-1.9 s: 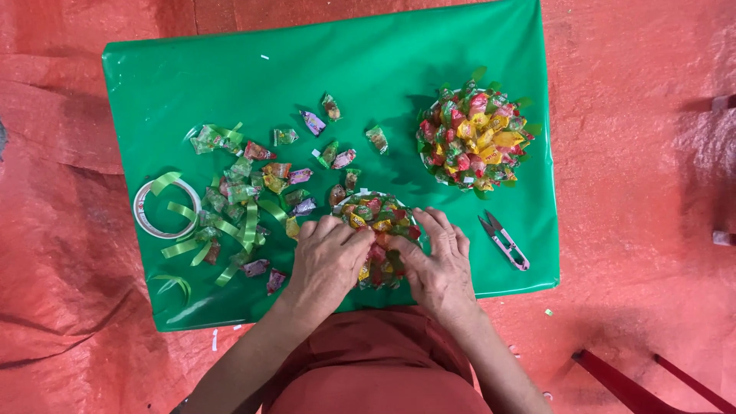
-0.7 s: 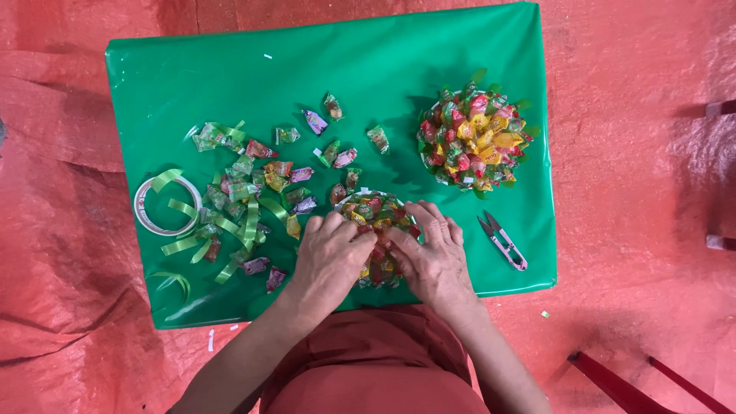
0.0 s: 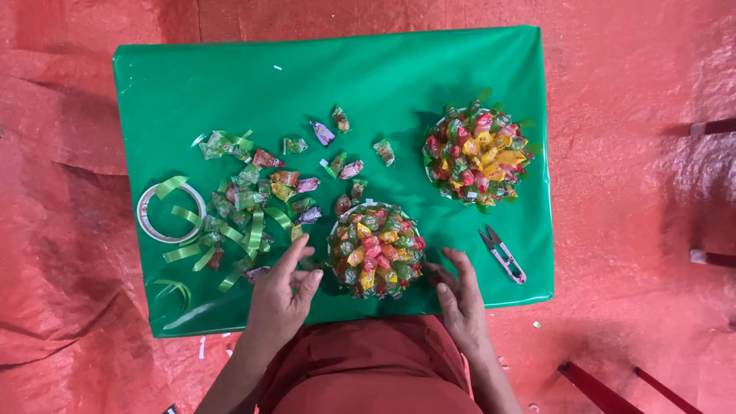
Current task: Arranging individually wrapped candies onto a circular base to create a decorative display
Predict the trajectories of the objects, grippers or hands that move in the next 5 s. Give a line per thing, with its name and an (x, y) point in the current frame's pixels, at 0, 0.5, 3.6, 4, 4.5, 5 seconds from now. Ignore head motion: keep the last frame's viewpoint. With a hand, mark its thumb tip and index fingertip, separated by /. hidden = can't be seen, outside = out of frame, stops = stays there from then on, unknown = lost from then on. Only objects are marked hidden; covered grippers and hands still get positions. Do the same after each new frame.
round candy arrangement with pink-red center: (375, 250) (374, 249) (385, 248) (385, 248) (381, 244) (389, 243)
left hand: (318, 273)/(305, 235) (315, 266)/(311, 229) (281, 311)/(285, 296) (303, 258)/(308, 228) (306, 258)/(310, 227) (271, 258)/(273, 243)
right hand: (441, 285)/(447, 253) (441, 280)/(448, 247) (562, 311)/(565, 305) (533, 287)/(517, 277) (455, 259)/(456, 230) (484, 265)/(484, 248)

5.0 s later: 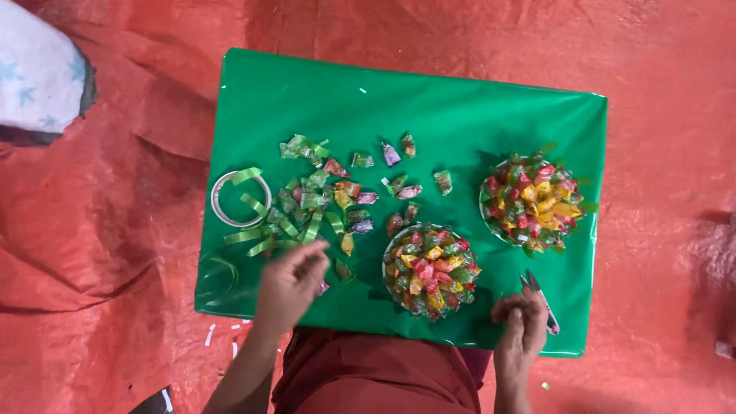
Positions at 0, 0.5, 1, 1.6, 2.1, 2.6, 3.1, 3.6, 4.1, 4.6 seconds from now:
green wrapped candy: (314, 200) (314, 200) (314, 199) (310, 203) (417, 348) (470, 311) (462, 297) (492, 319) (493, 284) (458, 285)
left hand: (323, 260)/(327, 247) (306, 201)/(312, 184) (299, 202)/(301, 197) (301, 218)/(308, 196) (410, 343)/(422, 348) (435, 291)/(441, 285) (443, 275)/(448, 263) (401, 224)/(400, 208) (383, 250)/(388, 237) (443, 270)/(446, 270)
right hand: (519, 309)/(522, 293) (517, 312)/(516, 301) (517, 307)/(506, 304) (516, 307)/(506, 304) (439, 357)/(438, 342) (488, 321)/(485, 331) (462, 299)/(462, 315) (511, 328)/(491, 321) (511, 293)/(501, 303) (466, 289)/(468, 301)

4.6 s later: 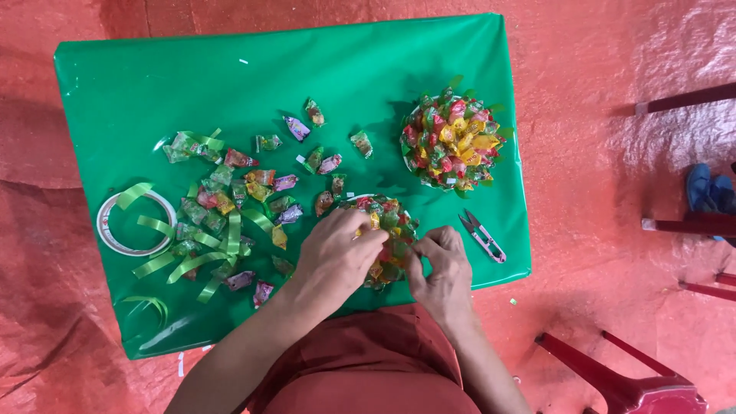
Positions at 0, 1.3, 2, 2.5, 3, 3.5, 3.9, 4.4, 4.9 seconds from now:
left hand: (380, 239)/(383, 238) (383, 239)/(383, 238) (379, 234)/(382, 230) (354, 241)/(364, 238) (378, 237)/(381, 233) (378, 242)/(378, 235) (377, 241)/(378, 234) (377, 244)/(379, 231) (278, 279)/(282, 263)
right hand: (409, 250)/(414, 262) (400, 245)/(407, 254) (411, 243)/(414, 248) (408, 245)/(412, 235) (398, 251)/(396, 236) (396, 249)/(396, 230) (396, 248)/(393, 236) (397, 255)/(395, 230) (454, 260)/(451, 255)

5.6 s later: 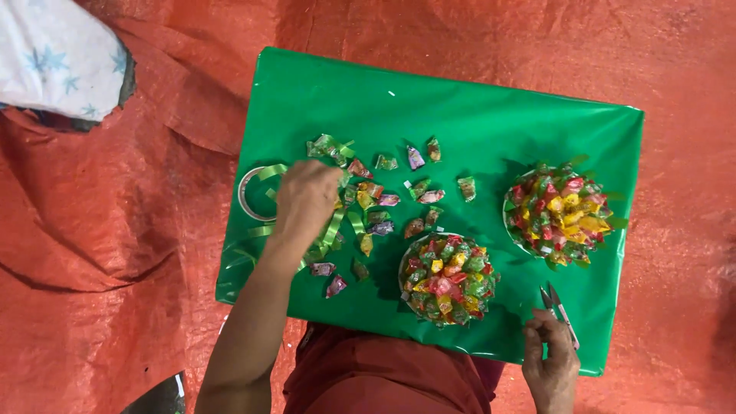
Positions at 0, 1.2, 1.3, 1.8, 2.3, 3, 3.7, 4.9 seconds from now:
green wrapped candy: hidden hidden hidden (330, 175) (338, 207) (448, 347) (512, 324) (476, 313)
left hand: (327, 177)/(331, 188) (324, 188)/(328, 183) (322, 185)/(325, 176) (330, 183)/(331, 171) (335, 215)/(336, 200) (443, 355)/(439, 356) (408, 240)/(411, 221) (450, 299)/(460, 297)
right hand: (534, 330)/(534, 314) (527, 336)/(523, 324) (522, 335)/(517, 322) (521, 334)/(516, 322) (507, 336)/(500, 323) (452, 365)/(450, 342) (520, 337)/(520, 327) (475, 322)/(479, 310)

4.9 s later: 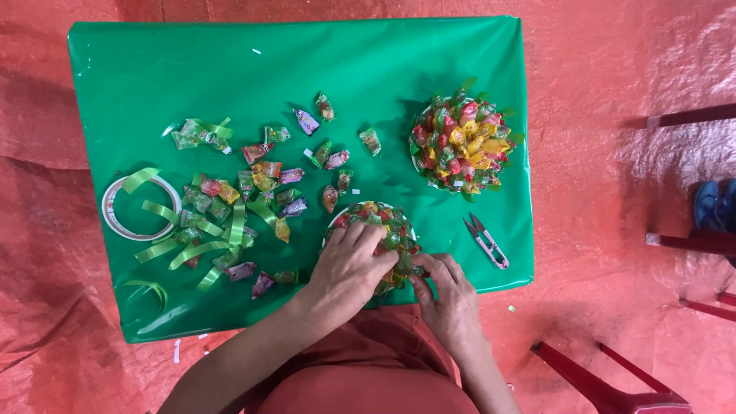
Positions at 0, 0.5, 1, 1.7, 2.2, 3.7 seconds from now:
green wrapped candy: (411, 266) (395, 265) hidden hidden hidden hidden
left hand: (383, 261)/(391, 256) (371, 254)/(375, 254) (370, 255)/(374, 252) (320, 252)/(318, 241) (180, 236)/(190, 229) (326, 282)/(318, 270)
right hand: (411, 275)/(412, 262) (397, 272)/(400, 259) (389, 276)/(400, 253) (396, 271)/(405, 261) (448, 275)/(447, 261) (431, 293)/(420, 290)

